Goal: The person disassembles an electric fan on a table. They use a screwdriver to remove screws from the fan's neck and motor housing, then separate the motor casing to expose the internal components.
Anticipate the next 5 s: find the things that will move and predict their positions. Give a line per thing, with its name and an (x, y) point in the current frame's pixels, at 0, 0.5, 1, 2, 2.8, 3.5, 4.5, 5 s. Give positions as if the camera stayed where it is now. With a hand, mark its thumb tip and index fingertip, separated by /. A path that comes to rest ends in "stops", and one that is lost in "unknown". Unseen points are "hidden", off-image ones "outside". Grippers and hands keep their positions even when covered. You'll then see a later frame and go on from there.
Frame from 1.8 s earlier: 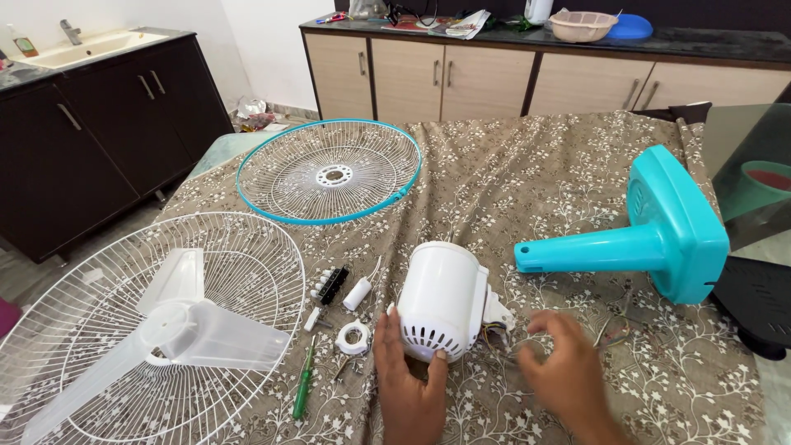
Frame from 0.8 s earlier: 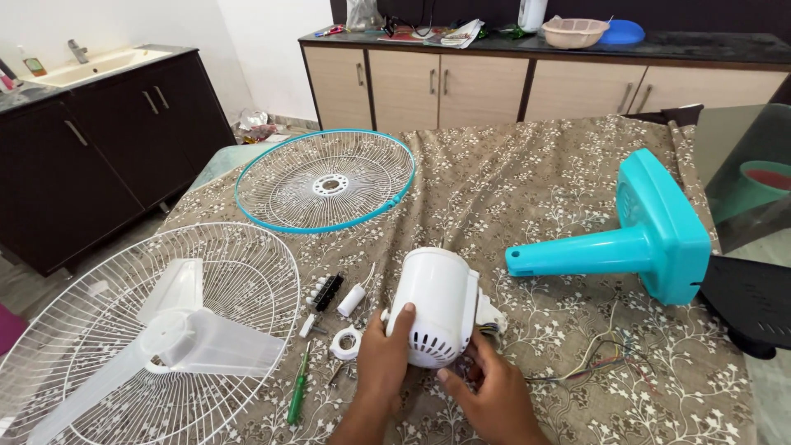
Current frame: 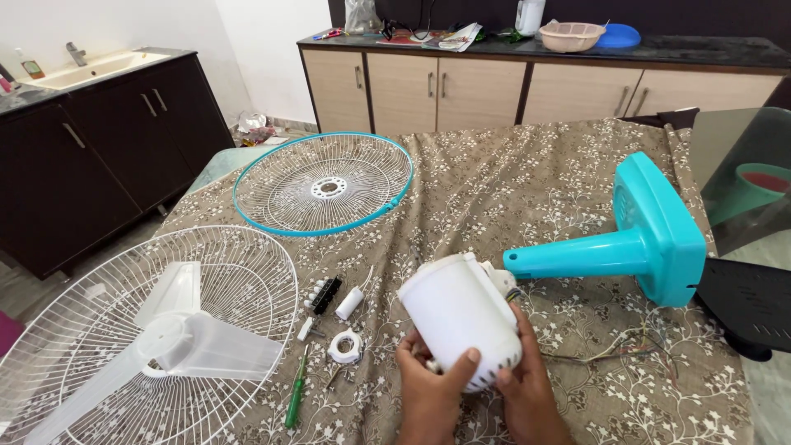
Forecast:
white fan motor housing with wires: (460, 321) (475, 336) (463, 354) (488, 339) (417, 309) (464, 287) (462, 293) (448, 293)
green-handled screwdriver: (298, 392) (298, 392) (298, 392) (298, 392) (298, 392) (298, 392) (298, 392) (299, 364)
left hand: (472, 348)/(428, 331) (429, 320)/(429, 333) (395, 328)/(424, 330) (478, 411)/(413, 317) (437, 363)/(348, 312) (465, 393)/(403, 314) (450, 386)/(414, 336) (340, 402)/(328, 372)
right hand: (504, 368)/(512, 309) (520, 367)/(516, 312) (520, 369)/(516, 330) (556, 333)/(542, 316) (439, 350)/(470, 311) (493, 325)/(503, 288) (520, 316)/(509, 294) (516, 316)/(504, 302)

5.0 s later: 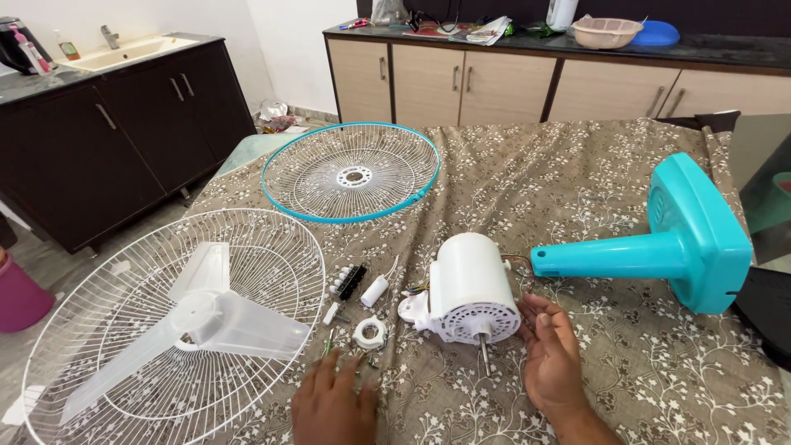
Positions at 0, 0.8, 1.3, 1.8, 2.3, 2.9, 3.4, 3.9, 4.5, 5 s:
green-handled screwdriver: (329, 345) (390, 369) (464, 351) (482, 375) (478, 361) (487, 370) stops
left hand: (365, 386)/(353, 356) (383, 392)/(375, 365) (461, 366)/(461, 330) (485, 377)/(476, 346) (485, 372)/(481, 347) (485, 343)/(484, 351) (482, 340)/(488, 346) (487, 354)/(482, 345) (487, 349)/(481, 353) (485, 348)/(476, 370)
right hand: (545, 313)/(532, 299) (554, 314)/(535, 308) (550, 319)/(537, 327) (525, 333)/(519, 343) (484, 392)/(494, 406) (488, 393)/(505, 415) (482, 409)/(481, 407) (484, 404)/(483, 405) (487, 397)/(486, 404) (492, 382)/(475, 393)

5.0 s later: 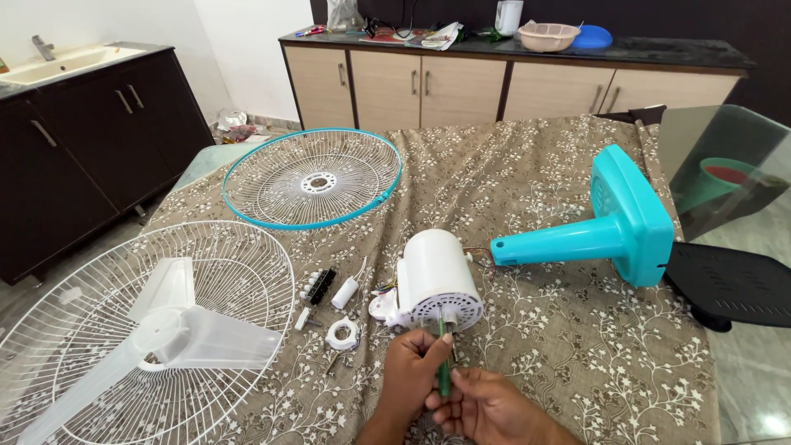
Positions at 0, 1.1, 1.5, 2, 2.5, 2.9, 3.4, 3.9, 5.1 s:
green-handled screwdriver: (444, 362) (451, 359) (454, 358) (460, 340) (467, 333) (475, 341) (470, 328) stops
left hand: (447, 340)/(440, 362) (450, 337)/(438, 363) (450, 338)/(442, 359) (446, 330)/(449, 354) (468, 349)/(470, 373) (469, 354)/(471, 371) (462, 331)/(476, 361) (456, 329)/(475, 333) (462, 333)/(473, 342)
right hand: (457, 372)/(441, 385) (462, 370)/(459, 382) (457, 369)/(465, 380) (462, 358)/(462, 356) (470, 334)/(474, 339) (467, 341)/(478, 336) (481, 331)/(483, 343) (475, 342)/(480, 361) (477, 338)/(472, 358)

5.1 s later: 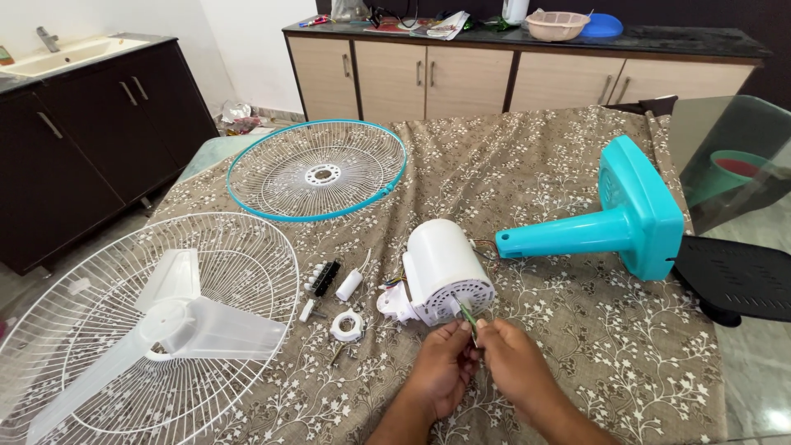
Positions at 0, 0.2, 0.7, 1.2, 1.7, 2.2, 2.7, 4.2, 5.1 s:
right hand: (481, 328)/(476, 347) (478, 327)/(486, 346) (471, 329)/(489, 334) (474, 325)/(481, 321) (477, 319)/(490, 315) (468, 320)/(485, 324) (473, 327)/(487, 317) (480, 320)/(496, 305) (481, 325)/(491, 319)

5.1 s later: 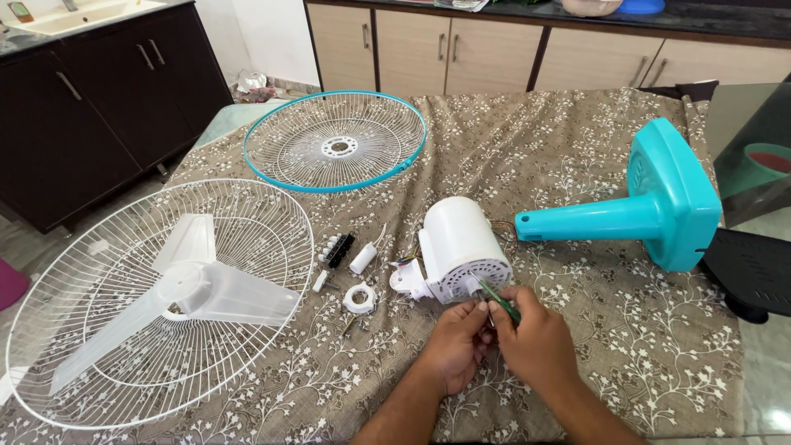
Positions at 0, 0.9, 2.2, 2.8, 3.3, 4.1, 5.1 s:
green-handled screwdriver: (497, 299) (474, 324) (463, 325) (467, 318) (480, 326) stops
left hand: (486, 305)/(494, 314) (482, 345)/(474, 345) (472, 343)/(459, 342) (472, 330)/(467, 346) (480, 321)/(489, 321) (484, 323)/(488, 325) (478, 321)/(486, 323)
right hand: (498, 307)/(508, 302) (477, 300)/(482, 314) (481, 283)/(467, 306) stops

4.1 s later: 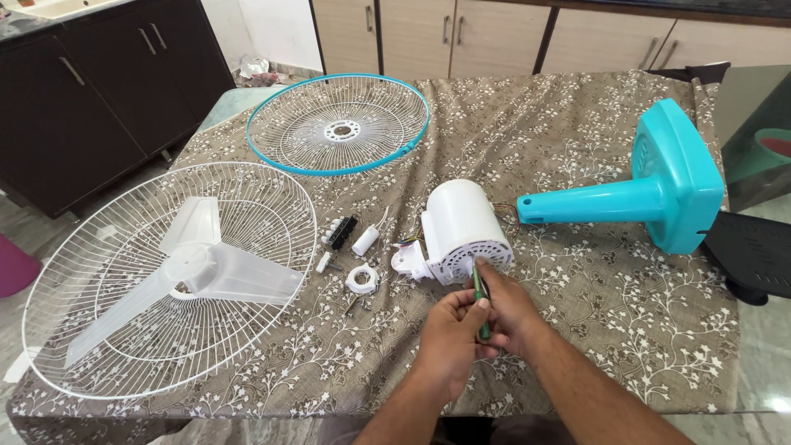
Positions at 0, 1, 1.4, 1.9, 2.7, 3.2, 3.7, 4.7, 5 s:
left hand: (484, 301)/(489, 302) (479, 299)/(487, 301) (481, 298)/(490, 294) (479, 294)/(484, 286) (483, 278)/(481, 291) (477, 275)/(480, 287) (485, 273)/(488, 287) (486, 279)/(492, 284) (479, 281)/(490, 282)
right hand: (484, 259)/(470, 286) (484, 260)/(471, 287) (482, 262)/(468, 286) (496, 277)/(482, 305) (495, 301)/(488, 312) (500, 294)/(483, 309) (493, 301)/(495, 305) (489, 305)/(512, 301) (495, 307)/(503, 304)

